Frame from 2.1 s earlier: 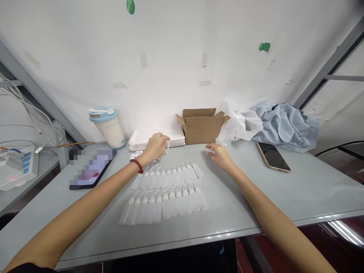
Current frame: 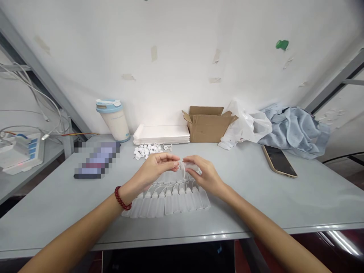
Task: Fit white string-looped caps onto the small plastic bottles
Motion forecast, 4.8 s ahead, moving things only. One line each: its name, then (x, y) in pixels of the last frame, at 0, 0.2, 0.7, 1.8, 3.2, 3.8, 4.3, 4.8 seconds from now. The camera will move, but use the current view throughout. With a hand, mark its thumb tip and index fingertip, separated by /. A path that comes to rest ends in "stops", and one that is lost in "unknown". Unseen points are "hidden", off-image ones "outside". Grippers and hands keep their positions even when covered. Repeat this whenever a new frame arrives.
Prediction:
left hand: (178, 163)/(180, 161) (180, 165)/(181, 164) (181, 164)/(182, 166) (179, 163)/(183, 166) (183, 167)/(186, 171) (181, 164)/(184, 161) (182, 166)/(183, 164) (182, 168)/(185, 165)

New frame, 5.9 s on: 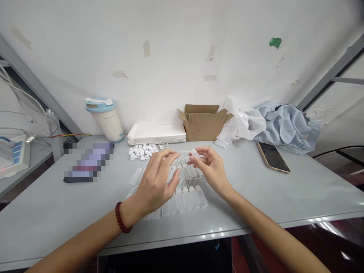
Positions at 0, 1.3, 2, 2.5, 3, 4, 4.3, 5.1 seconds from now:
small translucent plastic bottle: (195, 155) (204, 156) hidden hidden hidden (209, 196) stops
white string-looped cap: (191, 155) hidden hidden hidden hidden (204, 186) stops
white string-looped cap: hidden hidden hidden hidden hidden (163, 146) (165, 146) (172, 146)
left hand: (176, 170)/(183, 155) (201, 165)/(205, 156) (214, 204)/(213, 193) (211, 205)/(207, 197) (212, 206)/(209, 195) (166, 147)/(167, 146) (168, 149)/(171, 149) (173, 146)/(172, 147)
right hand: (191, 156)/(195, 152) (199, 154)/(204, 153) (211, 144)/(213, 153) (207, 147)/(209, 156) (204, 149)/(205, 158) (203, 149)/(205, 157) (214, 148)/(212, 149) (221, 150)/(221, 144)

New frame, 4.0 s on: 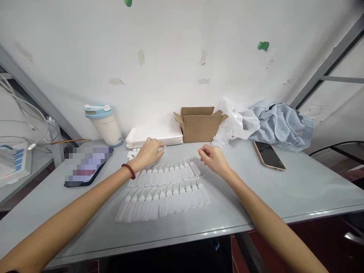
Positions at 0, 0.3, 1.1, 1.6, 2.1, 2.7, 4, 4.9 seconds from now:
small translucent plastic bottle: hidden hidden (215, 144) (213, 143) (210, 146) (210, 144) (180, 165) (180, 167)
white string-looped cap: (160, 149) (162, 148) (168, 148) (165, 154) (165, 156) (169, 160) (174, 164) (173, 166)
left hand: (164, 149)/(165, 148) (166, 151)/(168, 151) (169, 147)/(169, 149) (166, 154)/(165, 155) (165, 155)/(165, 157) (169, 161)/(170, 163) (173, 164)/(174, 164) (175, 165)/(178, 165)
right hand: (199, 150)/(201, 158) (210, 149)/(209, 150) (218, 150)/(218, 145) (214, 150)/(213, 146) (211, 149)/(214, 146) (206, 146)/(207, 146) (178, 170)/(174, 161) (177, 172)/(172, 160)

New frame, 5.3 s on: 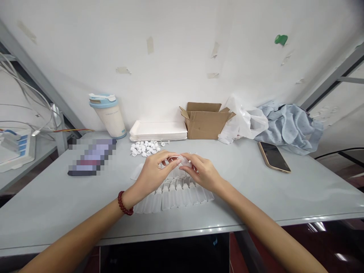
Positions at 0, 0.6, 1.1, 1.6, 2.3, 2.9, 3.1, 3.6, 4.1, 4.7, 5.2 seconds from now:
small translucent plastic bottle: (185, 162) (188, 156) (193, 157) (199, 153) (207, 148) (205, 157) (204, 160) (203, 166) stops
white string-looped cap: (180, 159) (188, 149) (192, 150) hidden hidden hidden hidden hidden hidden (200, 160) (200, 160)
left hand: (180, 160)/(181, 159) (177, 159)/(177, 152) (190, 167)/(195, 156) (195, 157)/(198, 156) (206, 153)/(210, 144) (208, 157)/(207, 151) (207, 162)/(204, 159) (205, 169)/(202, 165) (205, 171)/(203, 162) (166, 143)/(165, 146) (170, 137)/(169, 138)
right hand: (182, 168)/(179, 156) (187, 160)/(187, 154) (189, 157)/(190, 155) (200, 155)/(200, 151) (207, 143)/(202, 147) (204, 152)/(204, 153) (203, 154)/(206, 161) (204, 163)/(205, 163) (204, 163)/(205, 164) (221, 144)/(218, 139) (222, 146)/(220, 141)

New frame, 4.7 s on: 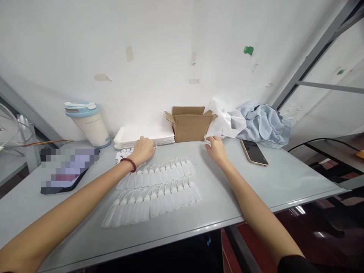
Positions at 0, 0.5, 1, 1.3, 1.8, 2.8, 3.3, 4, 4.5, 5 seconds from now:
small translucent plastic bottle: (208, 141) (207, 141) (208, 140) (208, 141) (206, 141) (180, 159) (171, 168) (170, 170) (169, 169) (178, 165)
white string-looped cap: hidden (154, 143) (134, 146) (141, 152) (153, 165) (162, 165) (167, 172) (166, 170) (165, 167) hidden
left hand: (153, 148)/(152, 152) (156, 142)/(156, 144) (133, 148)/(137, 150) (142, 155)/(145, 156) (152, 166)/(148, 173) (157, 166)/(154, 179) (162, 176)/(158, 187) (161, 174)/(162, 179) (160, 171)/(165, 165) (176, 171)/(174, 159)
right hand: (207, 145)/(204, 140) (208, 146)/(206, 142) (209, 145)/(207, 141) (209, 145)/(207, 140) (207, 146)/(204, 143) (176, 161)/(172, 156) (174, 167)/(163, 163) (174, 169)/(163, 164) (169, 172)/(162, 163) (174, 165)/(176, 162)

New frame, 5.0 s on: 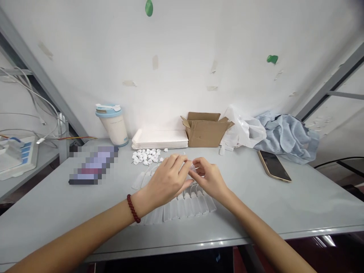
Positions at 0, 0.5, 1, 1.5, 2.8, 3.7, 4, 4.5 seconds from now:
small translucent plastic bottle: (192, 170) (207, 182) (221, 194) (219, 202) stops
small translucent plastic bottle: hidden hidden hidden hidden hidden (220, 150) (217, 154) (183, 177)
white string-looped cap: hidden hidden hidden hidden hidden (161, 154) (167, 160) (177, 170)
left hand: (192, 176)/(191, 164) (204, 172)/(202, 165) (225, 203)/(220, 189) (224, 214)/(215, 201) (180, 163)/(179, 164) (163, 155)/(163, 155) (168, 161)/(167, 163) (177, 171)/(178, 173)
right hand: (189, 170)/(192, 167) (202, 165)/(204, 164) (224, 191)/(221, 192) (223, 199)/(221, 199) (221, 154)/(219, 154) (221, 155)/(216, 153) (216, 156)/(214, 152) (185, 183)/(185, 172)

